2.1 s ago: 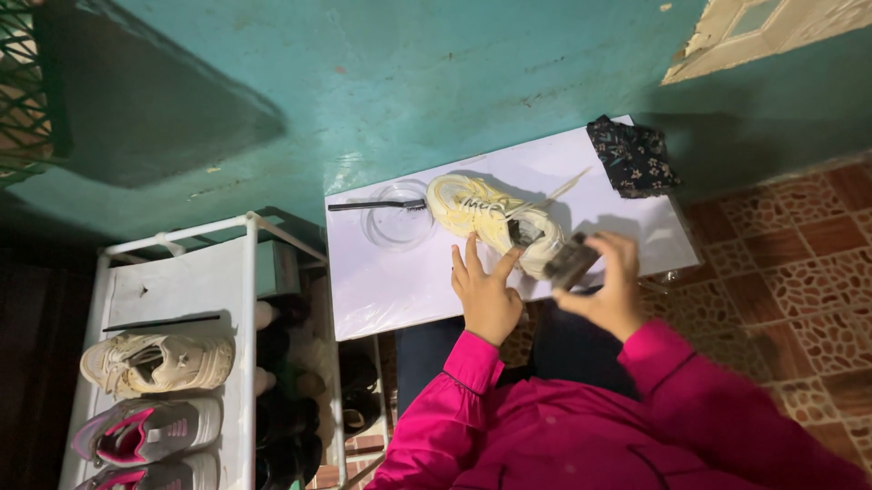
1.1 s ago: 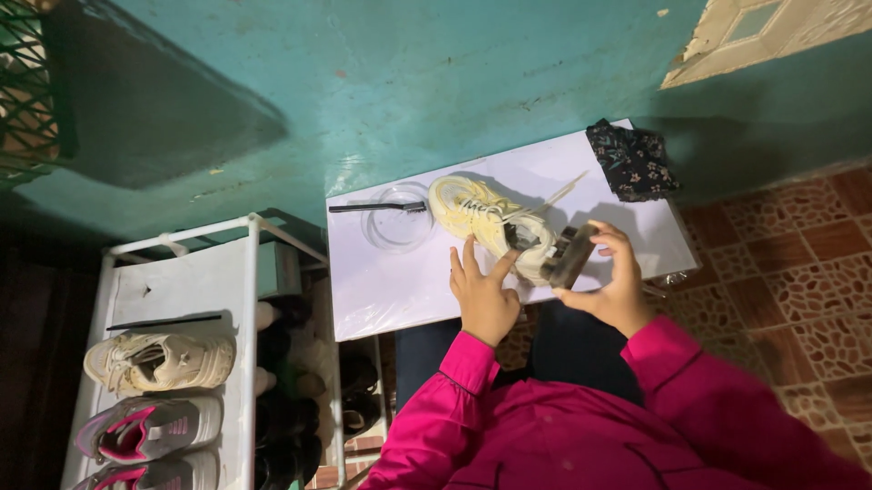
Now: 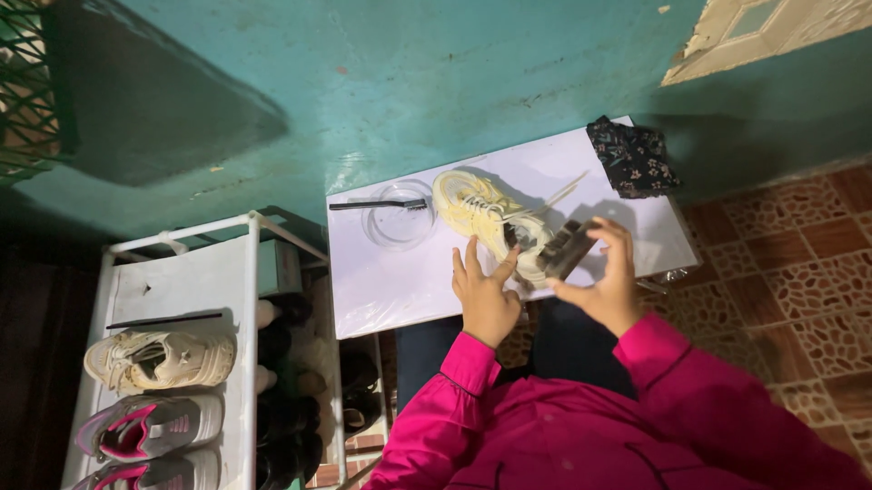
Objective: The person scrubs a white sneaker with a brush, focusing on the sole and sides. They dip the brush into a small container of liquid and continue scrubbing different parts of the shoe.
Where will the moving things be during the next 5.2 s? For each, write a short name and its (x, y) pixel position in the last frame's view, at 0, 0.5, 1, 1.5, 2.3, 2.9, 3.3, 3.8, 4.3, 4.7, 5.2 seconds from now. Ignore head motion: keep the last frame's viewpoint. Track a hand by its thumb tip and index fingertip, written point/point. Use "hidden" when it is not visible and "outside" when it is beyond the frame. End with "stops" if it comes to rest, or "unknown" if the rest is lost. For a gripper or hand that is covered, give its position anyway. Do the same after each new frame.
wooden scrub brush: (567, 249) (568, 257) (568, 263) (578, 265) (583, 268) (579, 274) (582, 280) (578, 270) (565, 275) (574, 259) (565, 258)
left hand: (506, 296)/(518, 251) (508, 299)/(520, 250) (507, 298)/(520, 251) (508, 298)/(521, 251) (524, 301)/(537, 253) (519, 301)/(536, 254) stops
right hand: (551, 281)/(591, 235) (549, 284)/(589, 238) (550, 292)/(586, 245) (562, 294)/(595, 246) (567, 299)/(598, 250) (559, 304)/(590, 264) (571, 316)/(591, 266) (574, 307)/(579, 245) (550, 309)/(579, 261) (556, 291)/(594, 247) (551, 294)/(584, 248)

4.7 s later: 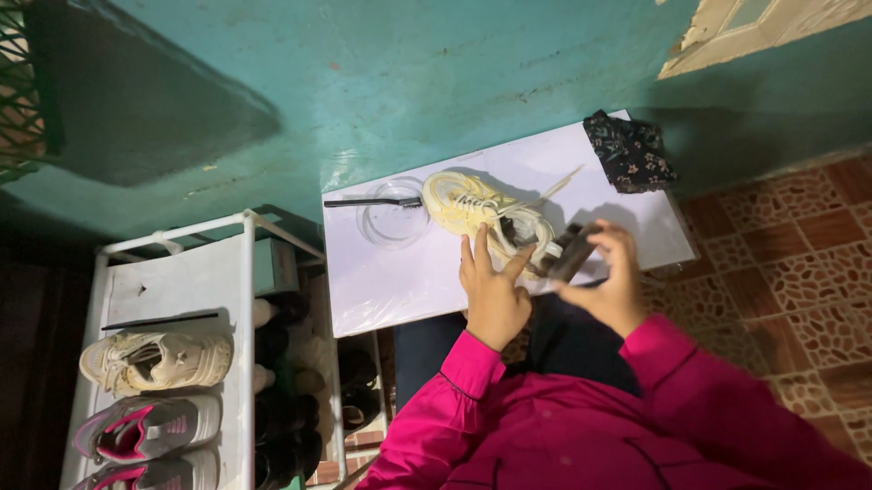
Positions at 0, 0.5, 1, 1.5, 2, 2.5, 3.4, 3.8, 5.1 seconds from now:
cream-white sneaker: (489, 220) (489, 220) (489, 220) (490, 221) (496, 224) (521, 190) (499, 227) (513, 253) (480, 224)
wooden scrub brush: (571, 253) (562, 252) (562, 258) (565, 270) (607, 255) (650, 235) (549, 266) (564, 294) (543, 246)
left hand: (517, 293)/(533, 250) (513, 292)/(530, 251) (512, 290)/(527, 254) (514, 292)/(518, 246) (527, 263)/(520, 253) (488, 178)/(489, 180) (455, 220)/(457, 221) (482, 245)/(479, 241) (496, 292)/(515, 261)
right hand: (553, 285)/(592, 240) (549, 289)/(581, 242) (548, 293)/(575, 247) (552, 305)/(582, 255) (585, 286)/(629, 246) (625, 262)/(684, 225) (531, 310)/(575, 254) (543, 331)/(581, 277) (533, 275)/(565, 213)

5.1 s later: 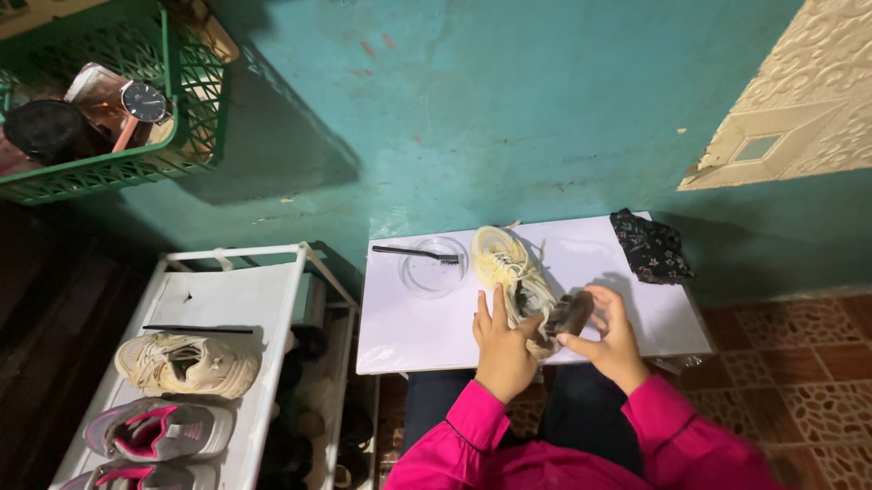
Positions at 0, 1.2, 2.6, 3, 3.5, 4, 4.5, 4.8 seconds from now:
cream-white sneaker: (515, 283) (514, 288) (516, 285) (514, 283) (523, 282) (533, 232) (527, 223) (531, 224)
wooden scrub brush: (568, 314) (561, 303) (577, 307) (576, 317) (623, 320) (640, 323) (612, 326) (535, 330)
left hand: (522, 348)/(543, 322) (527, 367)/(541, 326) (529, 363)/(539, 321) (539, 349)/(537, 329) (561, 307)/(552, 292) (526, 188)/(519, 210) (513, 183)/(508, 203) (517, 185)/(508, 205)
right hand: (557, 340)/(591, 288) (558, 314)/(566, 275) (568, 314)/(579, 282) (570, 328)/(588, 288) (619, 324)/(646, 297) (641, 323)/(668, 301) (609, 333)/(634, 298) (519, 359)/(519, 285)

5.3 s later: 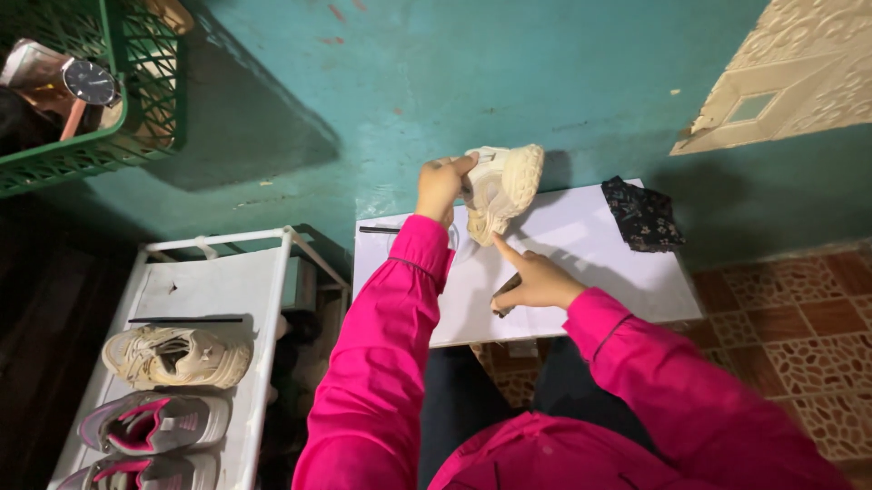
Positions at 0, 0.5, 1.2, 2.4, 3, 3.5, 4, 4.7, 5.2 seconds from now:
cream-white sneaker: (500, 188) (474, 263) (474, 277) (478, 274) stops
wooden scrub brush: (507, 294) (513, 349) (576, 332) (592, 312) (601, 309) (663, 290) (682, 299) (670, 291) (665, 280)
clear round plastic container: (451, 237) (451, 237) (451, 237) (411, 234) (509, 198) (597, 224) (591, 227) (577, 221) (577, 221)
black toothbrush: (383, 230) (383, 230) (383, 230) (394, 216) (492, 176) (589, 201) (589, 210) (570, 187) (570, 187)
left hand: (475, 159)/(473, 168) (438, 279)/(440, 286) (427, 319)/(413, 300) (405, 265)/(399, 261) (481, 234)/(475, 229) (567, 257)/(564, 253) (569, 259)/(564, 257) (585, 311)/(594, 279) (452, 320)/(449, 294)
right hand: (493, 316)/(488, 239) (521, 343)/(491, 335) (582, 339)/(563, 287) (598, 313)/(587, 283) (610, 309)/(601, 280) (705, 280)/(667, 271) (727, 287)/(689, 300) (723, 277)/(666, 274) (726, 269)/(661, 260)

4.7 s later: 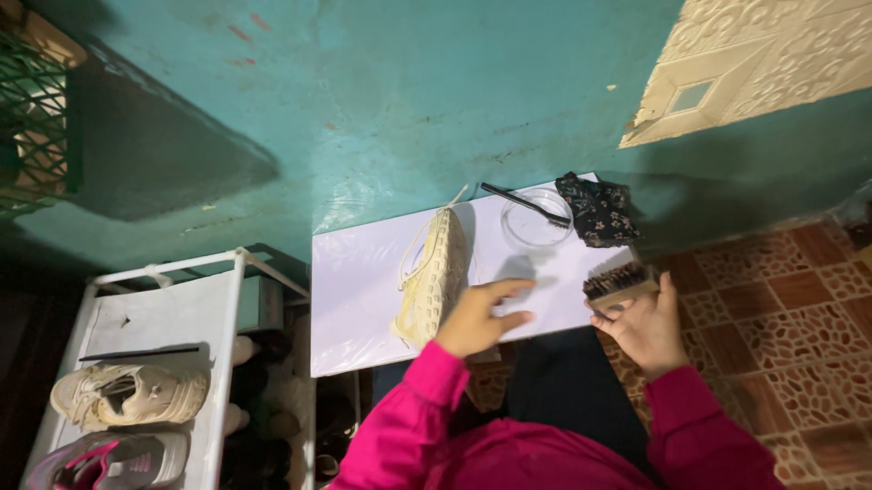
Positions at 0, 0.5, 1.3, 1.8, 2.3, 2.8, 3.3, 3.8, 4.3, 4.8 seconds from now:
wooden scrub brush: (620, 287) (613, 276) (606, 244) (565, 199) (531, 211) (519, 205) (522, 206) (522, 211) stops
left hand: (530, 317)/(537, 284) (405, 335)/(400, 308) (427, 368)/(425, 314) (438, 353)/(434, 306) (440, 352)/(435, 304) (438, 350)/(435, 303) (443, 351)/(436, 303) (441, 350)/(436, 303) (442, 350)/(436, 304) (449, 353)/(435, 306)
right hand: (667, 270)/(617, 269) (669, 263)/(610, 256) (613, 243)/(614, 235) (557, 209)/(572, 180) (533, 221)/(530, 200) (515, 218)/(519, 195) (525, 216)/(524, 198) (527, 219)/(523, 204) (529, 218)/(509, 213) (528, 222)/(517, 217)

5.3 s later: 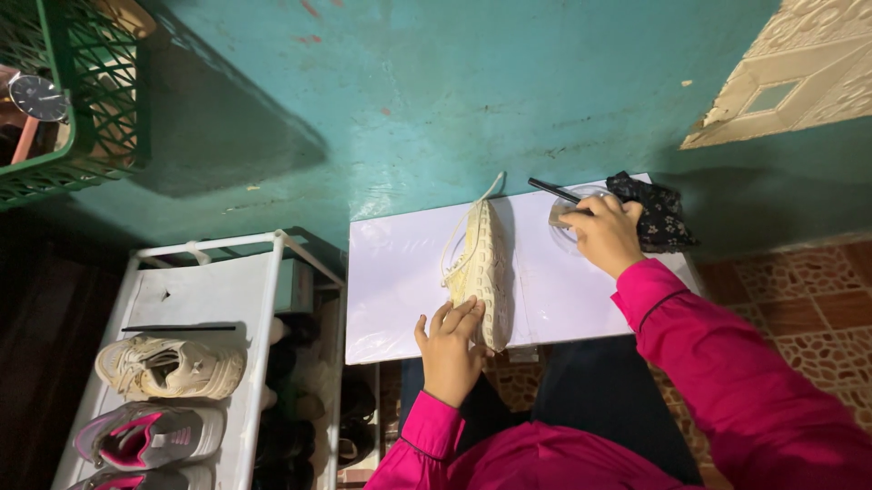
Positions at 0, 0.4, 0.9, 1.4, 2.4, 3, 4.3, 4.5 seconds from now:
wooden scrub brush: (565, 218) (564, 217) (555, 245) (511, 286) (491, 283) (493, 284) (487, 303) (494, 299)
left hand: (491, 356)/(479, 306) (492, 355)/(480, 306) (493, 353)/(481, 305) (494, 346)/(483, 302) (492, 347)/(483, 305) (495, 348)/(482, 306) (494, 340)/(452, 297) (497, 340)/(454, 296)
right hand: (577, 229)/(566, 222) (575, 229)/(565, 222) (559, 242)/(567, 219) (517, 297)/(519, 264) (501, 297)/(488, 273) (502, 300)/(490, 278) (500, 313)/(485, 306) (507, 304)/(491, 297)

